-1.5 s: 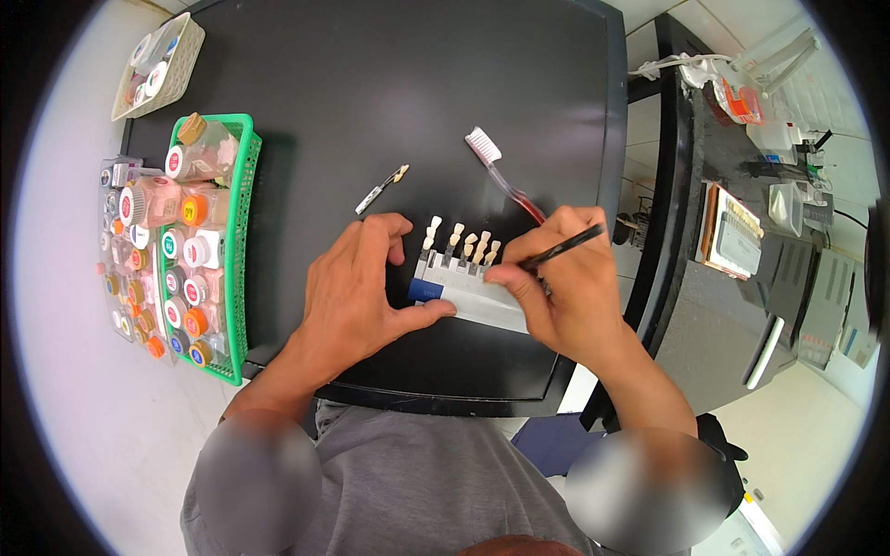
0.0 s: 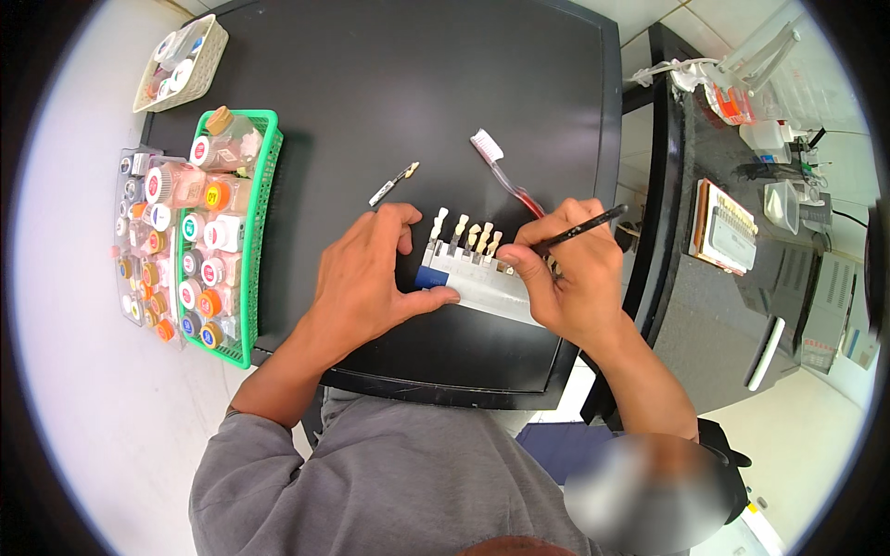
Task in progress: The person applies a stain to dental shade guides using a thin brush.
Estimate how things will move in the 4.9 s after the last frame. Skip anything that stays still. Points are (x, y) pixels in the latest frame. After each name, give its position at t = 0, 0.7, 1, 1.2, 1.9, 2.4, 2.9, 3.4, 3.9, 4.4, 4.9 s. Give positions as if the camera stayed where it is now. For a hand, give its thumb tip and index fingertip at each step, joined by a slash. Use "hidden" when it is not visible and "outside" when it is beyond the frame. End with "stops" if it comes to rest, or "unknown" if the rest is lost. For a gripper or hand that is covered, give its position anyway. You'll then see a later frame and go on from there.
thin black brush: (567, 234) (643, 222) (586, 284) (593, 286) (539, 238) (524, 238) (539, 229) (525, 265) (569, 226) (530, 240) (560, 201)
single tooth shade tab: (394, 183) (393, 178) (481, 260) (491, 264) (517, 244) (513, 244) (512, 244) (509, 253) stops
pair of tooth shade tabs: (522, 262) (522, 262) (522, 262) (522, 262) (522, 262) (522, 262) (522, 262) (522, 262) (522, 262) (520, 259) (532, 244)
left hand: (446, 296)/(414, 220) (385, 189)/(375, 178) (458, 253)/(455, 241) (475, 269)/(472, 255) (459, 299)/(437, 206) (461, 299)/(440, 204) (461, 302)/(443, 204) (460, 298)/(444, 203) (461, 298)/(446, 197) (461, 298)/(440, 213) (465, 297)/(441, 215)
right hand: (503, 250)/(524, 253) (597, 199)/(595, 186) (519, 264)/(522, 233) (511, 273)/(517, 251) (554, 222)/(531, 209) (542, 226)/(521, 211) (546, 224)/(524, 210) (534, 240)/(516, 228) (559, 220)/(554, 200) (533, 244)/(527, 234) (555, 204)/(556, 198)

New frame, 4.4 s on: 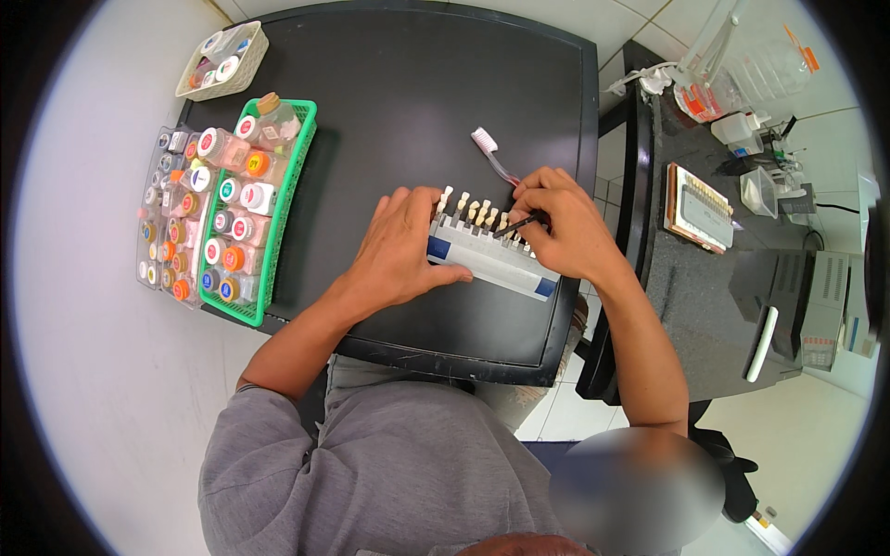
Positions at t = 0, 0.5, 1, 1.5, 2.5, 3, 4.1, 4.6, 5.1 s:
thin black brush: (521, 222) (546, 187) (571, 216) (605, 259) (522, 302) (516, 289) (533, 277) (534, 271) (534, 268)
pair of tooth shade tabs: (512, 229) (521, 215) (518, 208) (475, 213) (470, 233) (472, 243) (478, 253) (479, 244) (478, 237)
left hand: (461, 276)/(444, 197) (464, 274)/(445, 199) (464, 244)/(449, 185) (470, 235)/(476, 213) (459, 227)/(474, 223) (465, 242)/(461, 262) (471, 257)/(467, 255) (466, 241)/(458, 237) (471, 251)/(484, 244)
right hand: (524, 225)/(519, 218) (542, 189)/(542, 185) (548, 177)/(540, 189) (563, 195)/(548, 178) (496, 242)/(496, 230) (499, 241)/(491, 228) (483, 263)/(486, 244) (487, 251)/(496, 236) (491, 242)/(508, 234)

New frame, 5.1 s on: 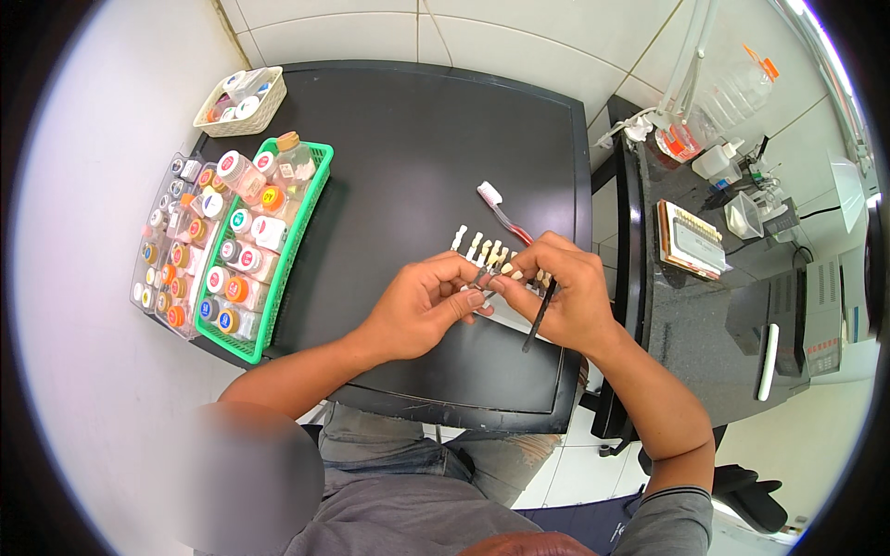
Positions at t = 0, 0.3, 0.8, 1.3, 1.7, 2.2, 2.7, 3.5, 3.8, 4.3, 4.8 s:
thin black brush: (542, 307) (540, 306) (638, 266) (596, 277) (595, 275) (582, 290) (587, 268) (596, 246) (587, 240) (589, 253) (592, 264)
pair of tooth shade tabs: (488, 277) (484, 277) (469, 253) (474, 260) (477, 262) (479, 266) stops
left hand: (480, 295)/(492, 290) (477, 289)/(488, 290) (465, 264)/(478, 267) (471, 269)/(481, 273) (473, 273)/(482, 276) (477, 282)/(484, 285) (479, 286)/(486, 289) (478, 278)/(486, 284) (476, 275)/(485, 281) (477, 279)/(484, 286) (481, 283)/(484, 290)
right hand: (499, 285)/(516, 276) (499, 288)/(511, 271) (594, 252)/(578, 239) (535, 263)/(536, 254) (534, 260)/(536, 254) (527, 266)/(526, 259) (529, 262)/(529, 257) (551, 247)/(545, 237) (548, 246)/(539, 238) (542, 254)/(538, 244) (535, 260)/(534, 248)

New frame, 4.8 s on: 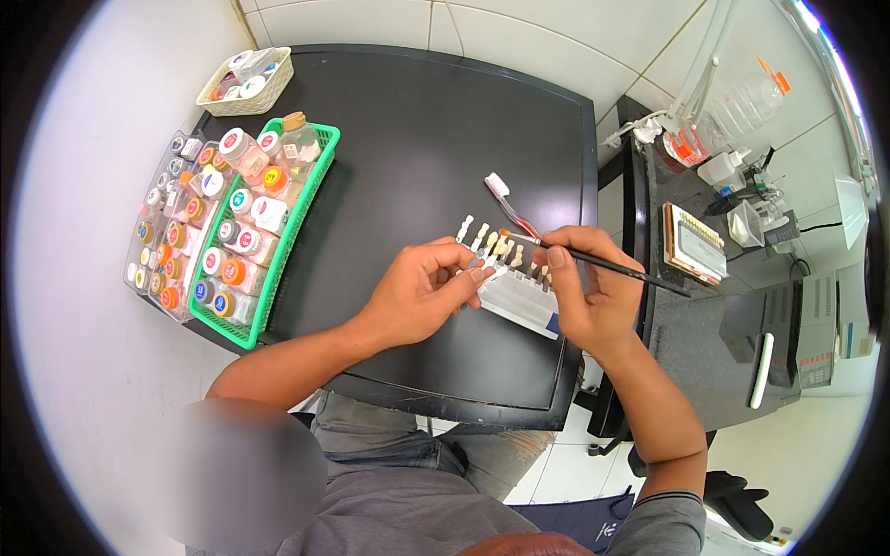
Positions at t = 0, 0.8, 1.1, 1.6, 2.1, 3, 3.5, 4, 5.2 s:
thin black brush: (599, 261) (593, 279) (605, 251) (599, 235) (591, 239) (616, 254) (606, 264) (597, 268) (600, 260)
pair of tooth shade tabs: (489, 259) (479, 253) (482, 256) (492, 267) (495, 266) (489, 289) stops
left hand: (486, 275)/(488, 282) (476, 260)/(485, 266) (471, 262)/(481, 255) (467, 269)/(488, 259) (469, 268)/(488, 254) (465, 274)/(495, 266) stops
right hand: (542, 254)/(542, 242) (546, 262)/(545, 254) (560, 246)/(554, 243) (565, 236)/(557, 245) (563, 240)/(556, 250) (575, 256)/(563, 261) (556, 274)/(549, 277) (553, 281)/(545, 284) (561, 273)/(551, 276)

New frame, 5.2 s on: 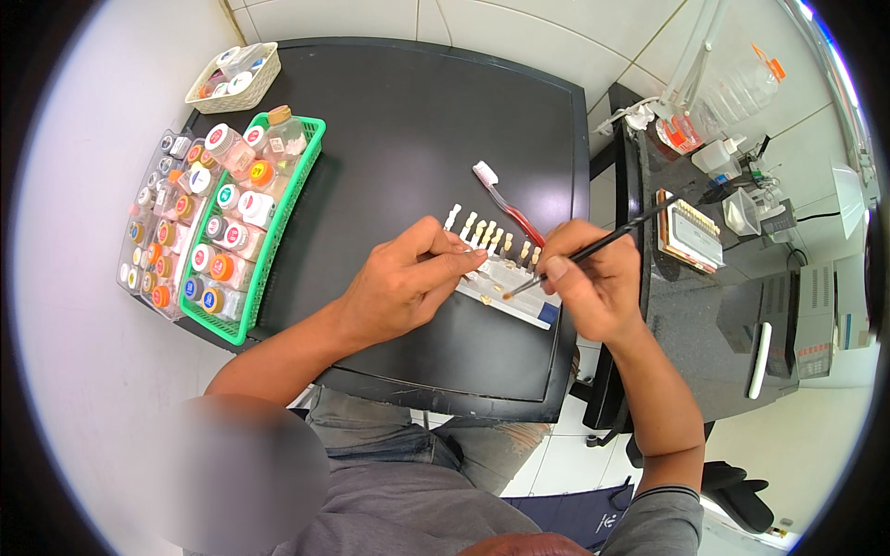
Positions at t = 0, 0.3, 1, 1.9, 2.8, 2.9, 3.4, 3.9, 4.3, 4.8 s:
thin black brush: (592, 247) (604, 232) (599, 230) (577, 207) (558, 221) (569, 217) (567, 218) (553, 221) (554, 223) (568, 214)
pair of tooth shade tabs: (477, 284) (477, 282) (479, 261) (494, 333) stops
left hand: (457, 270)/(484, 255) (455, 268)/(483, 255) (450, 262)/(472, 242) (472, 336)/(482, 318) (472, 335)/(481, 319) (472, 335)/(481, 319) (474, 335)/(482, 318) (476, 334)/(473, 319) (477, 333)/(474, 319) (471, 335)/(481, 319)
right hand: (552, 261)/(542, 264) (564, 241)/(557, 248) (562, 233)/(558, 243) (537, 224)/(544, 226) (526, 239)/(533, 244) (532, 233)/(538, 237) (528, 236)/(536, 240) (525, 241)/(534, 247) (523, 241)/(533, 249) (530, 231)/(536, 235)

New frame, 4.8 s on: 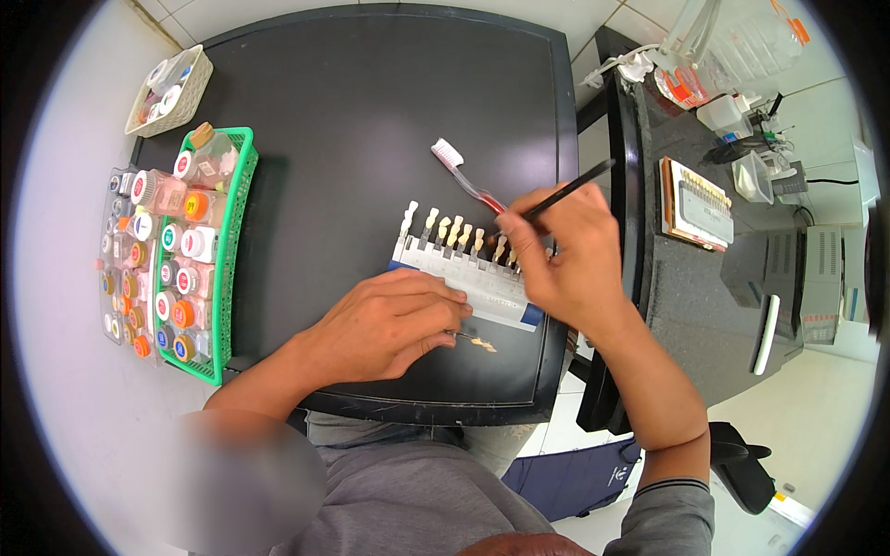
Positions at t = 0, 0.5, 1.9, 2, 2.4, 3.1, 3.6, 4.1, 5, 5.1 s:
thin black brush: (551, 200) (548, 189) (552, 193) (537, 201) (543, 201) (538, 206) (536, 199) (495, 322) (486, 325) (488, 326)
pair of tooth shade tabs: (473, 339) (474, 338) (473, 339) (473, 340) (473, 339) (474, 332) (475, 326) (428, 235) (449, 276) (450, 276)
right hand: (504, 224)/(512, 229) (499, 216)/(521, 223) (503, 226)/(510, 223) (503, 227)/(509, 225) (504, 227)/(511, 227) (501, 230)/(509, 234) (507, 222)/(514, 226) (478, 297)/(454, 227) (469, 286)/(484, 279) (470, 286)/(484, 279)

